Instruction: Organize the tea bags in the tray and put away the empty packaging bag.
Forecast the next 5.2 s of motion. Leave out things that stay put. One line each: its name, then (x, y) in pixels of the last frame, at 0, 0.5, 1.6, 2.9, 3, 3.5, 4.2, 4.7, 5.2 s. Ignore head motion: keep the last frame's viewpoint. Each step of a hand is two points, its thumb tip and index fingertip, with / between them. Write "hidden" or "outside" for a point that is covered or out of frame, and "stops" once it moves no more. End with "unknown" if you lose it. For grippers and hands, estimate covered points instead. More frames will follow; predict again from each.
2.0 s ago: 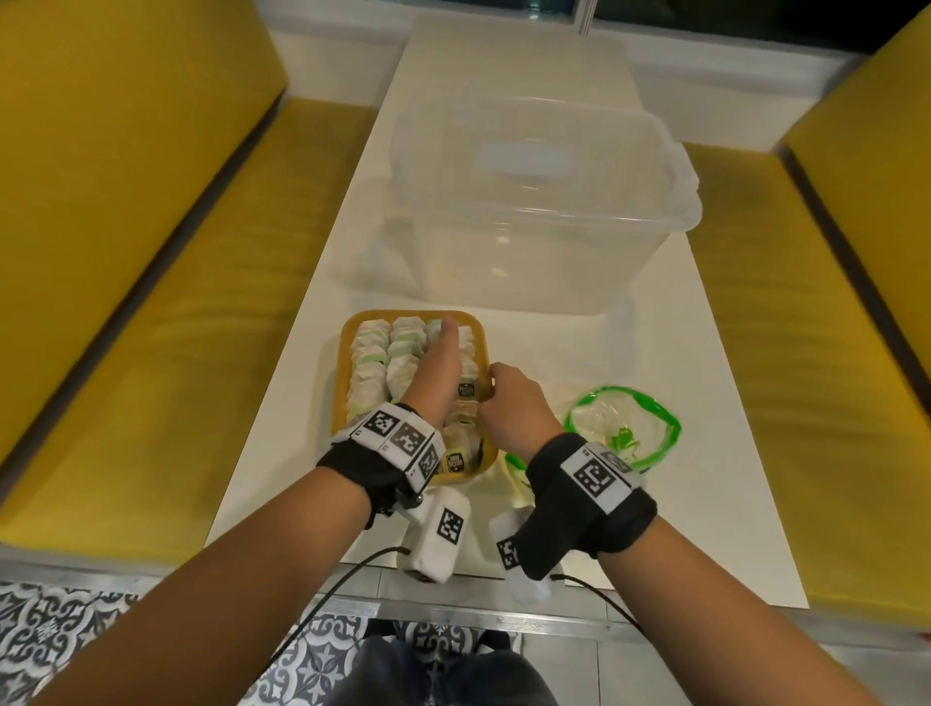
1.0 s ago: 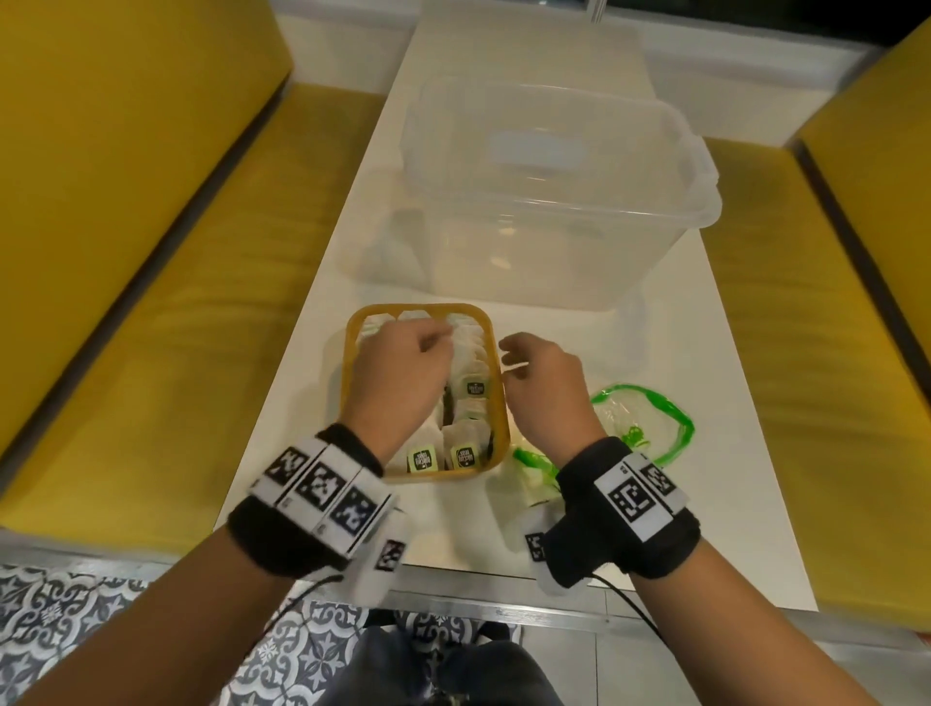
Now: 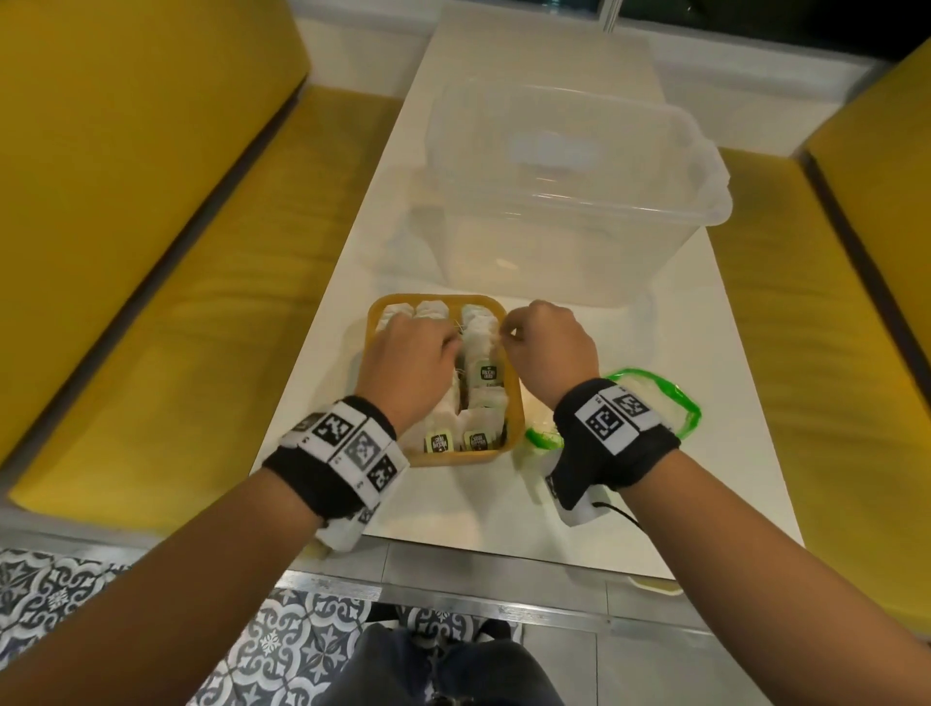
white tea bag: hidden (473, 316) (473, 321) (482, 303) (485, 282) (476, 307) hidden hidden hidden
left hand: (456, 338)/(460, 348) (446, 346)/(458, 347) (429, 340)/(445, 346) (416, 363)/(432, 366) (425, 356)/(437, 347) (498, 323)/(495, 326) (473, 435)/(451, 453) (478, 436)/(444, 452) (437, 375)/(429, 398)
right hand: (512, 335)/(500, 336) (497, 323)/(491, 324) (494, 310)/(481, 312) (496, 278)/(490, 280) (503, 260)/(495, 264) (487, 279)/(485, 280) (468, 425)/(478, 428) (482, 405)/(484, 406) (513, 330)/(502, 312)

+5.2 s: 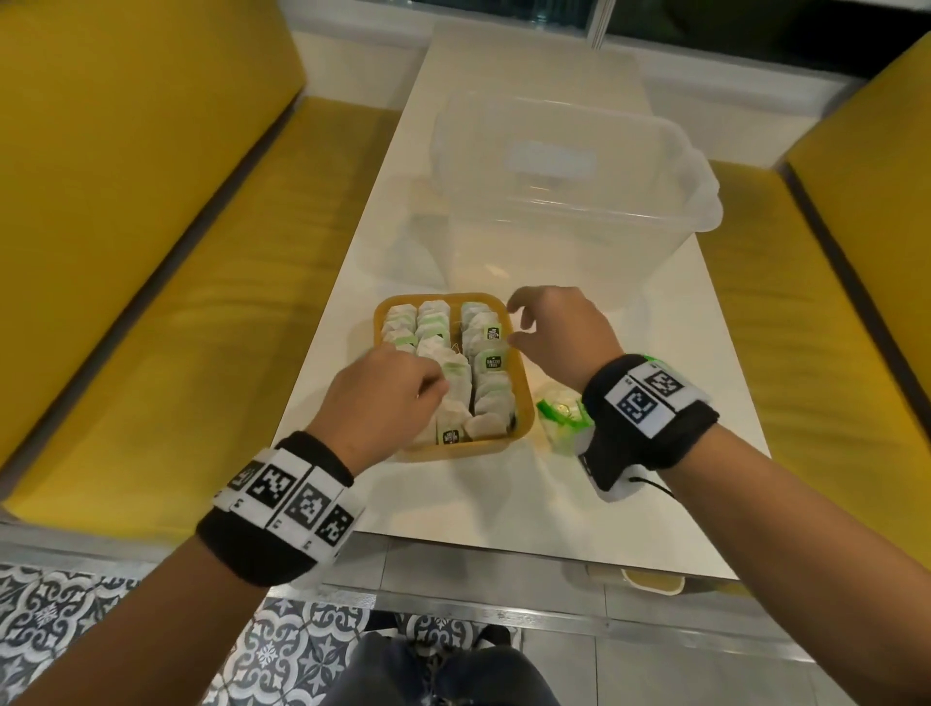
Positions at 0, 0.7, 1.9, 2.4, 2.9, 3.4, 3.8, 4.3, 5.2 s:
white tea bag: (492, 358) (518, 317) hidden hidden hidden hidden hidden hidden hidden
left hand: (446, 374)/(438, 397) (486, 351)/(483, 356) (491, 394)/(482, 403) (468, 346)/(477, 345) (492, 312)/(494, 324) (484, 285)/(476, 323) (474, 278)/(470, 313) (420, 309)/(431, 305) (417, 403)/(419, 411)
right hand: (517, 331)/(506, 315) (539, 294)/(532, 302) (484, 346)/(491, 354) (502, 339)/(496, 330) (509, 350)/(515, 345) (504, 353)/(508, 351) (500, 354)/(507, 351) (515, 321)/(524, 313) (476, 358)/(462, 355)

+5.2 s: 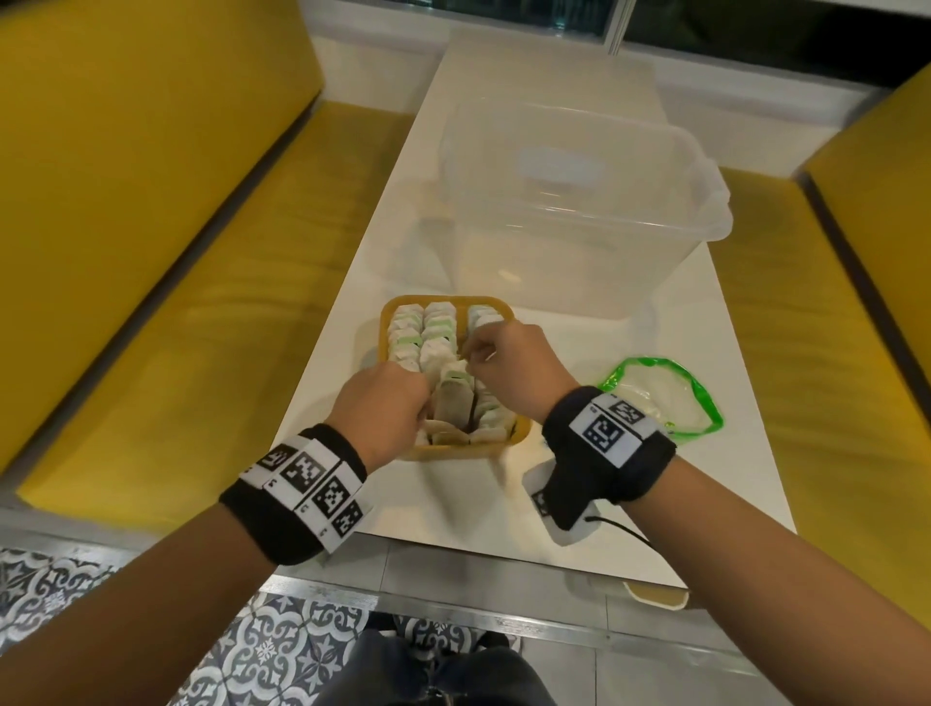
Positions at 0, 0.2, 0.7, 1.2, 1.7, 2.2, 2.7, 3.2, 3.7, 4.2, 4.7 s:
left hand: (417, 406)/(419, 414) (404, 395)/(414, 387) (435, 346)/(420, 343) (423, 299)/(454, 331) (419, 284)/(453, 317) (428, 315)/(435, 317) (417, 406)/(407, 407) (418, 406)/(414, 381) (470, 387)/(472, 376) (479, 450)/(486, 442) (479, 431)/(453, 456)
right hand: (478, 362)/(464, 359) (475, 347)/(459, 352) (471, 351)/(467, 349) (465, 351)/(462, 346) (454, 344)/(449, 352) (474, 332)/(454, 337) (434, 407)/(443, 403) (471, 394)/(479, 387) (526, 394)/(516, 370) (517, 429)/(513, 436) (507, 424)/(503, 393)

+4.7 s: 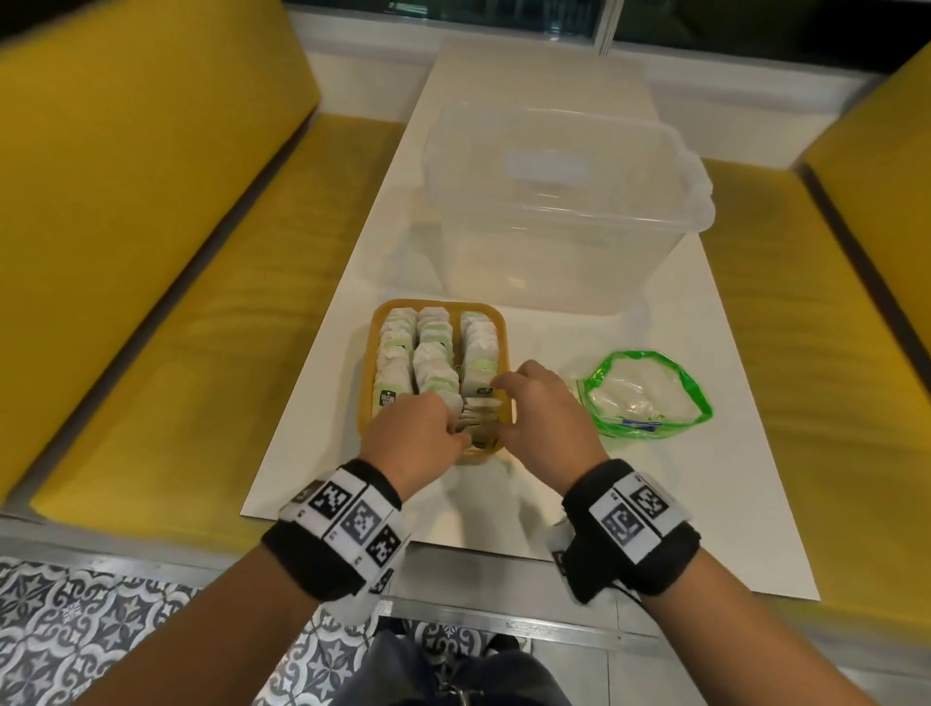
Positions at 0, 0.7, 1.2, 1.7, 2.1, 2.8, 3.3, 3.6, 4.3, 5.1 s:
tea bag with green tag: hidden hidden hidden hidden hidden hidden (483, 432) (481, 425) (481, 431) (480, 452)
left hand: (469, 428)/(442, 453) (463, 381)/(477, 367) (482, 292)/(483, 327) (464, 299)/(510, 345) (462, 302)/(508, 346) (450, 459)/(468, 459) (459, 451)/(469, 447) (469, 444)/(475, 444) (486, 453)/(463, 476) (471, 457)/(460, 477)
right hand: (496, 421)/(492, 391) (492, 363)/(494, 363) (486, 369)/(486, 365) (499, 360)/(498, 357) (511, 351)/(493, 349) (472, 459)/(469, 453) (501, 407)/(486, 373) (497, 399)/(491, 397) (513, 415)/(491, 414) (488, 473)/(466, 466)

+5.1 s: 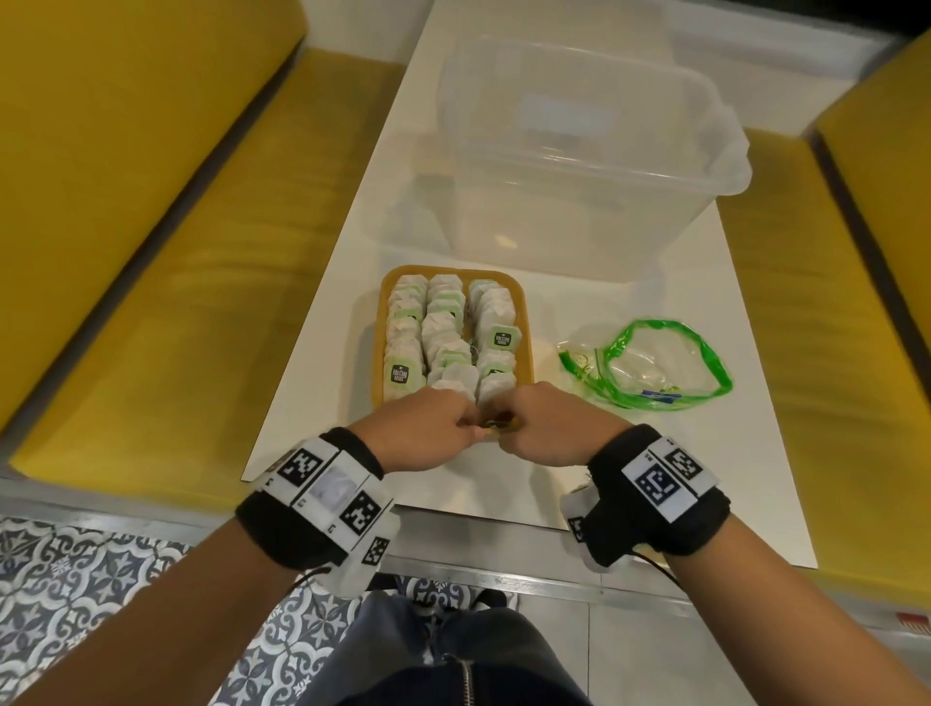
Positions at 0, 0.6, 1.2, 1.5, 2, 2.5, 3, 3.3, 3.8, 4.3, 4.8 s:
tea bag with green tag: (495, 421) (497, 428) (499, 381) (504, 365) hidden hidden hidden hidden hidden hidden hidden
left hand: (485, 426)/(473, 446) (490, 437)/(482, 443) (502, 412)/(496, 393) (492, 416)/(465, 423) (488, 419)/(483, 403) (473, 393)/(479, 319) (469, 401)/(472, 316) (483, 336)/(486, 319) (499, 351)/(499, 350) (516, 265)/(490, 276) (504, 247)/(502, 305)
right hand: (502, 442)/(478, 434) (495, 449)/(492, 433) (507, 375)/(510, 385) (512, 362)/(512, 369) (495, 410)/(492, 403) (493, 395)/(506, 405) (495, 385)/(497, 392) (530, 327)/(518, 315) (508, 330)/(500, 325) (539, 325)/(529, 305) (526, 353)/(515, 347)

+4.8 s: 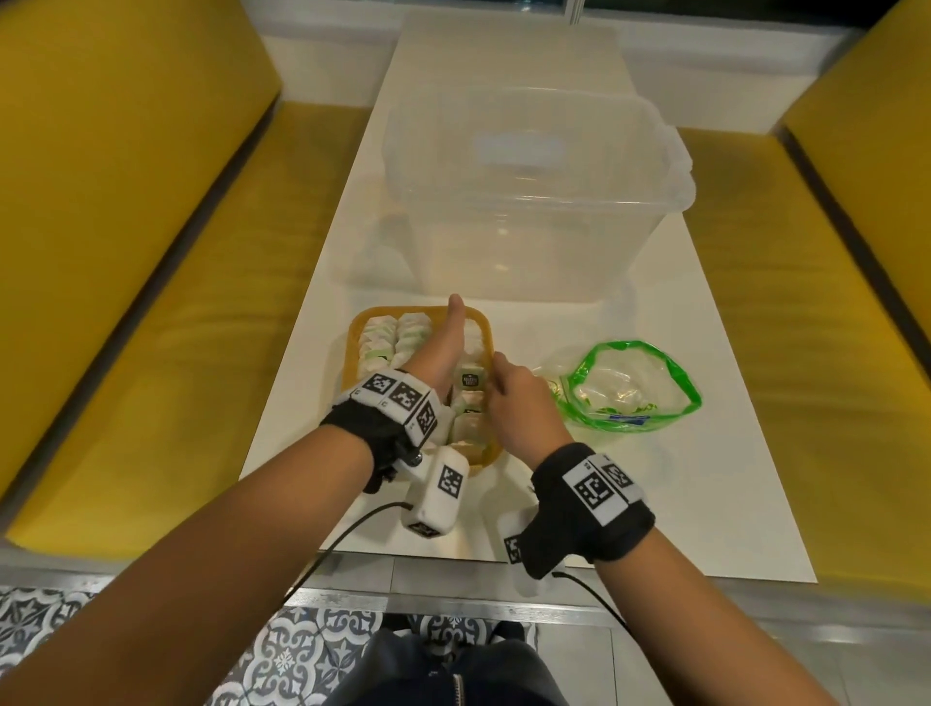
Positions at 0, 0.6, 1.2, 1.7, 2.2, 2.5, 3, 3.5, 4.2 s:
left hand: (460, 284)/(472, 337) (388, 434)/(394, 420) (420, 431)/(399, 421) (392, 295)/(406, 330) (391, 301)/(425, 339) (404, 339)/(405, 331) (377, 427)/(375, 429) (389, 361)/(390, 355) (393, 294)/(440, 334)
right hand: (494, 386)/(483, 381) (457, 395)/(446, 396) (439, 402)/(433, 391) (440, 382)/(421, 381) (416, 343)/(409, 353) (427, 352)/(421, 361) (412, 406)/(410, 397) (458, 346)/(444, 361) (435, 342)/(425, 354)

